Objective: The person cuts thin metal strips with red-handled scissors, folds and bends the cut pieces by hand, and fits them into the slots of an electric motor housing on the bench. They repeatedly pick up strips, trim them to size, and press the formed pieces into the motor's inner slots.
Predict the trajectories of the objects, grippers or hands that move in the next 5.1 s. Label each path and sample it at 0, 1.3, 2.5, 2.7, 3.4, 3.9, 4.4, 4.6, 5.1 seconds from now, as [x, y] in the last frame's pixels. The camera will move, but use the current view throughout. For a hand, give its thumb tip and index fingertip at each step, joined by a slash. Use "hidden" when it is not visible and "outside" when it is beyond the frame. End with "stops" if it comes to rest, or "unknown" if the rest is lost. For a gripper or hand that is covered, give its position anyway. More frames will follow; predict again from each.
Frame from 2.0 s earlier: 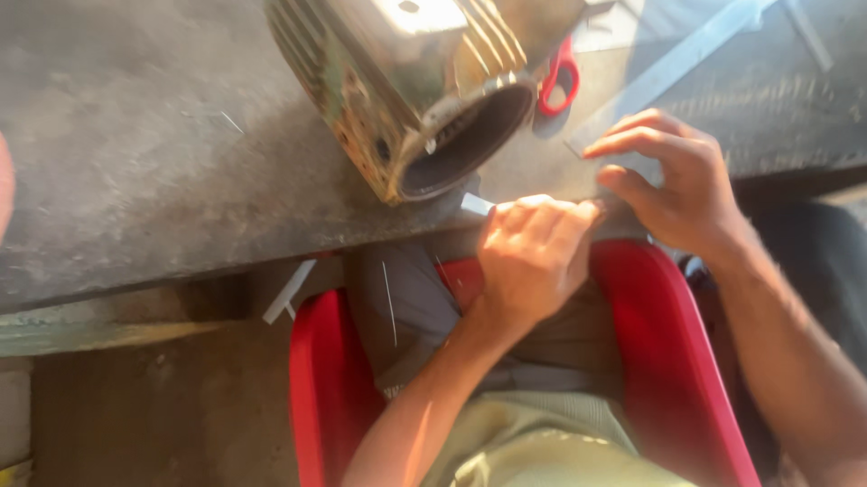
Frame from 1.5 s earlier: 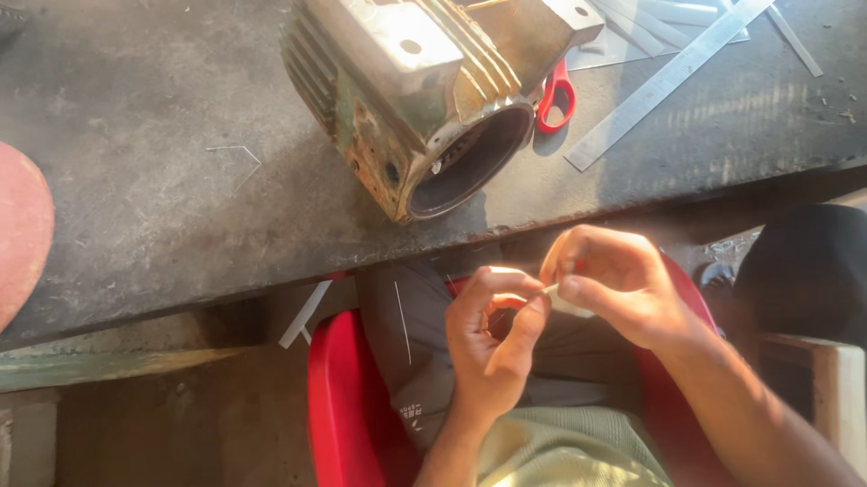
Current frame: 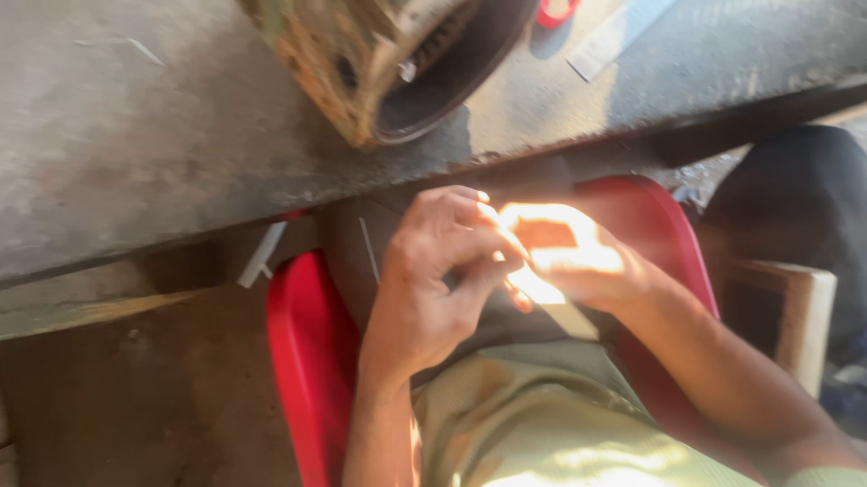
finned electric motor housing: [386, 54] [386, 54] [341, 11] outside outside outside outside outside outside
thin folded white strip: [553, 300] [533, 272] [476, 140] [476, 131] [474, 93] [473, 92] stops
left hand: [512, 261]/[514, 248] [485, 247]/[477, 231] outside outside outside outside outside outside outside
right hand: [538, 264]/[506, 255] [520, 222]/[521, 207] [444, 56]/[431, 31] [449, 56]/[436, 28] [447, 95]/[446, 63] [461, 112]/[473, 97] [463, 110]/[474, 77] [471, 107]/[461, 89] [458, 97]/[468, 75]

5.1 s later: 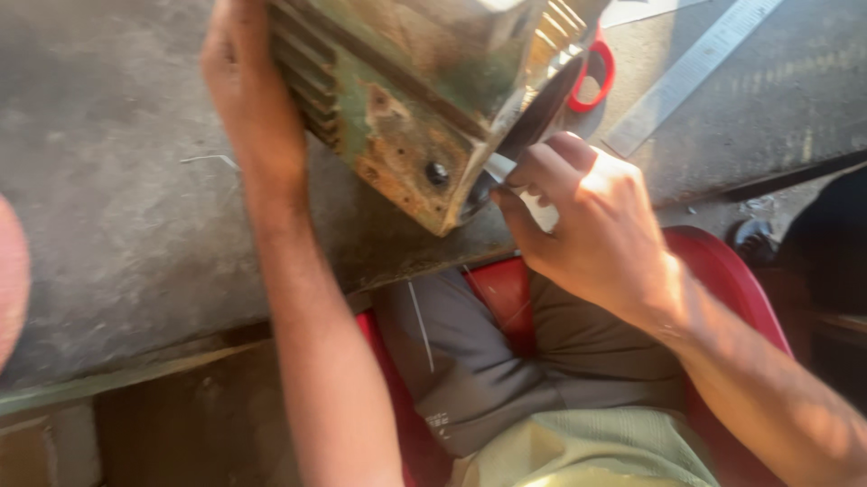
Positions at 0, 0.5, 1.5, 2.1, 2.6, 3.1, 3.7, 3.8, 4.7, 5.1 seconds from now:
finned electric motor housing: [427, 92] [423, 118] [422, 94] [416, 70] [414, 80] [409, 72] [406, 70] [405, 70] [414, 68] [412, 62]
thin folded white strip: [515, 183] [532, 197] [485, 159] hidden hidden hidden hidden hidden hidden hidden
left hand: [243, 9]/[285, 29] [228, 47]/[265, 70] [234, 12]/[278, 34] [232, 22]/outside [234, 30]/[281, 9] [231, 27]/[267, 5] [235, 26]/[257, 17] [230, 21]/[269, 9] [228, 21]/[290, 14] [228, 19]/[276, 5]
right hand: [500, 193]/[508, 174] [493, 177]/[495, 171] [529, 214]/[491, 163] [520, 216]/[480, 154] [514, 218]/[480, 159] [515, 216]/[487, 160] [511, 214]/[486, 152] [511, 214]/[486, 152] [509, 216]/[480, 157] [511, 221]/[478, 163]

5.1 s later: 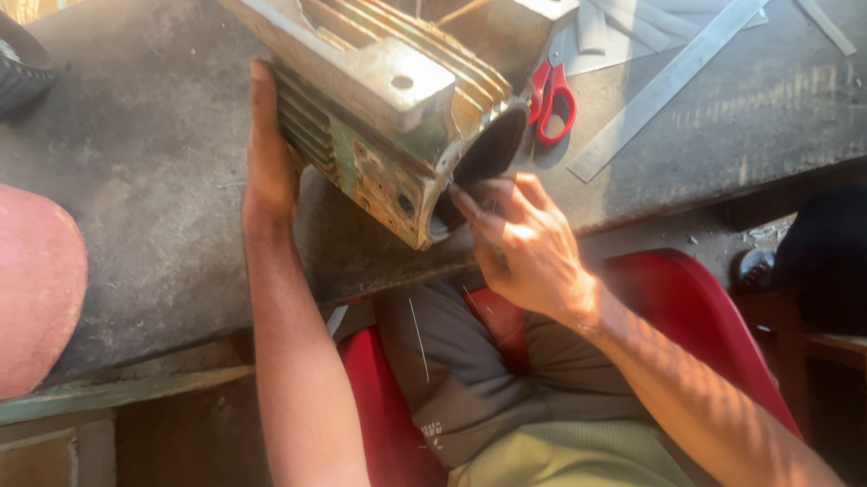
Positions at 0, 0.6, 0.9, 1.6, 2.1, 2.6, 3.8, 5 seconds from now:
finned electric motor housing: [401, 108] [399, 107] [401, 109] [397, 102] [417, 98] [430, 87] [418, 94] [423, 104]
left hand: [259, 80]/[298, 66] [259, 79]/[303, 74] [258, 77]/[312, 75] [307, 154]/[305, 133] [414, 213]/[287, 186] [406, 215]/[282, 179] [411, 215]/[287, 178] [413, 213]/[291, 175]
right hand: [484, 236]/[452, 187] [487, 239]/[453, 190] [489, 232]/[460, 178] [514, 167]/[511, 114] outside outside [511, 22]/outside [537, 30]/[542, 28]

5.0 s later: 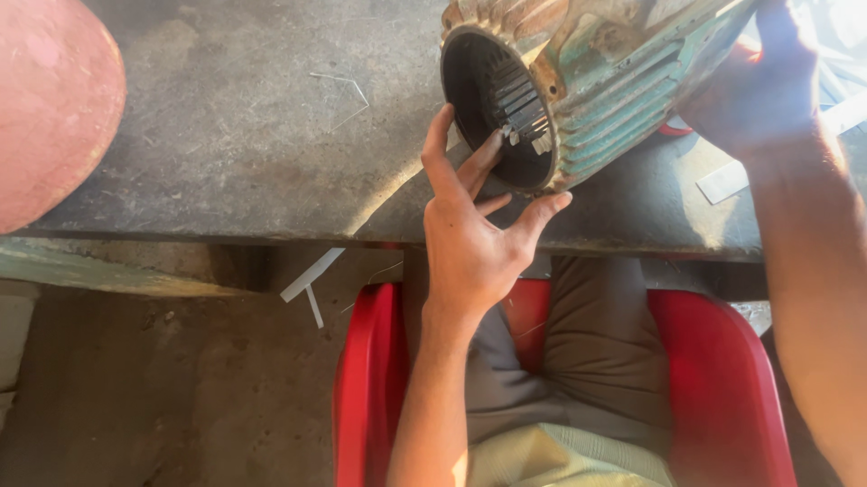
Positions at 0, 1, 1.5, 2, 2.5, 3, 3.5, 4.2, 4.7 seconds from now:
finned electric motor housing: [583, 84] [578, 81] [581, 78] [576, 59] [538, 92] [532, 77] [532, 73] [536, 73] [529, 70]
left hand: [563, 193]/[446, 106] [563, 195]/[455, 113] [558, 196]/[449, 98] [439, 41]/[459, 14] outside outside outside outside outside
right hand: [701, 54]/[709, 54] [698, 51]/[692, 55] [763, 27]/[701, 26] [598, 272]/[625, 183] [569, 283]/[621, 194] [576, 254]/[622, 183] [612, 181]/[616, 166] [607, 180]/[617, 165] [594, 188]/[615, 167]

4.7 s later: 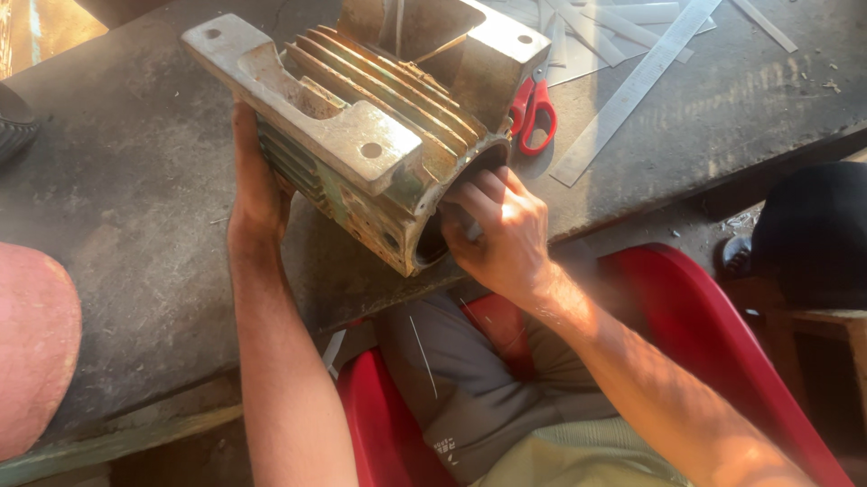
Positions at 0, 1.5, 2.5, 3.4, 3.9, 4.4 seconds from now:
thin flat white strip: hidden hidden hidden [601, 10] outside [620, 280]
left hand: [238, 108]/[283, 96] [260, 196]/[252, 175] [352, 240]/[314, 226] [354, 241]/[316, 227] unknown
right hand: [452, 216]/[449, 197] [554, 48]/[538, 22] [546, 41]/[547, 1] [616, 36]/[625, 11] outside [644, 243]/[631, 237]

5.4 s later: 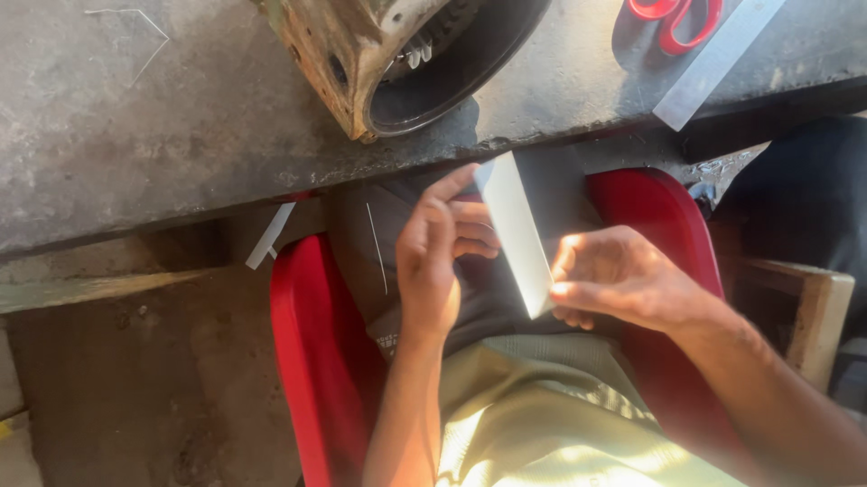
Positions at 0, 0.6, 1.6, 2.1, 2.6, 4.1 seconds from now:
thin flat white strip: [515, 233] [518, 207] [553, 216] [578, 247] [505, 229] [556, 260]
left hand: [437, 209]/[470, 180] [507, 241]/[505, 224] [539, 293]/[534, 245] [521, 311]/[532, 291] [466, 205]/[465, 207] [533, 256]/[545, 243]
right hand: [555, 294]/[560, 297] [549, 267]/[553, 276] [572, 272]/[572, 282] [609, 226]/[607, 221] [558, 296]/[561, 298] [568, 258]/[575, 255]

